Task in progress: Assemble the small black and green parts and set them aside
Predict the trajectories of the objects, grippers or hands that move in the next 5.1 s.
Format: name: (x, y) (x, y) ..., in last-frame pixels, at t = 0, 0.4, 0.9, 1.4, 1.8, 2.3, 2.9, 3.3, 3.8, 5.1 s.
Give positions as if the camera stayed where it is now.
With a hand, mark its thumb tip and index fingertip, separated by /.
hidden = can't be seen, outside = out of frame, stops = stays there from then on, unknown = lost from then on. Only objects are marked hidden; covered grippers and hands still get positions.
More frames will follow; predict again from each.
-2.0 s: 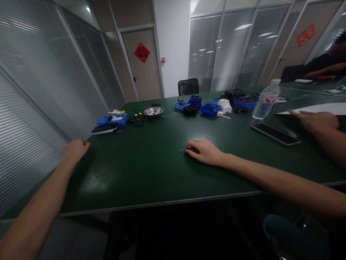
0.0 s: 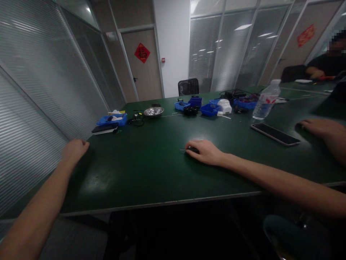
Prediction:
small black plastic part: hidden (88, 146) (125, 130) (180, 159) (180, 158) (177, 157) (177, 157) (177, 157) (177, 157) (180, 159)
left hand: (89, 143)/(85, 148) (87, 145)/(85, 146) (123, 133)/(122, 133) (179, 160)/(178, 155) (178, 161)/(178, 154) (176, 158)/(175, 157) (176, 159)/(174, 157) (176, 159)/(174, 157) (176, 158)/(175, 157) (178, 160)/(176, 159)
right hand: (188, 152)/(186, 150) (188, 152)/(186, 150) (187, 152)/(186, 150) (188, 152)/(186, 150) (188, 153)/(186, 151) (188, 156)/(186, 153) (189, 157)/(186, 154) (188, 157)/(185, 154) (189, 158)/(184, 154) (187, 160)/(183, 156)

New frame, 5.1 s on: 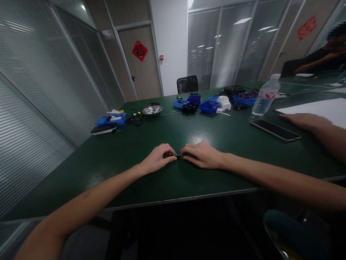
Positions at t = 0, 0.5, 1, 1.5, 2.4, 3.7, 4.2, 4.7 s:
small black plastic part: (178, 157) (179, 158) (179, 158) (178, 157) (166, 146) (162, 147) stops
small green circuit board: (176, 155) (176, 155) (174, 154) (170, 154) (164, 154) (164, 154) (164, 154) hidden
left hand: (177, 159)/(175, 158) (178, 159)/(176, 158) (179, 160)/(175, 158) (178, 160)/(177, 158) (166, 147)/(167, 146) unknown

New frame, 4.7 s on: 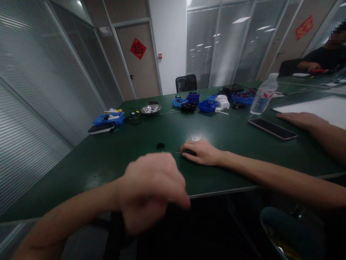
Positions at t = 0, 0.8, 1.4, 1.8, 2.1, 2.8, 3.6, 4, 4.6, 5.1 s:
small black plastic part: (161, 146) (161, 147) (100, 140) (92, 142) (91, 144) (91, 144) (91, 144) (92, 143) stops

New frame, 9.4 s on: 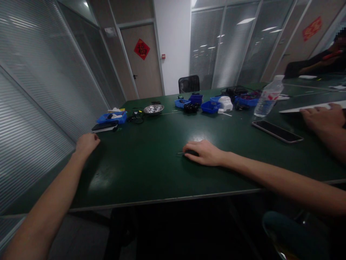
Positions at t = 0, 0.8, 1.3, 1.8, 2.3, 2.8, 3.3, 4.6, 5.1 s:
small black plastic part: hidden hidden hidden hidden hidden hidden (128, 133) (174, 160) (174, 160)

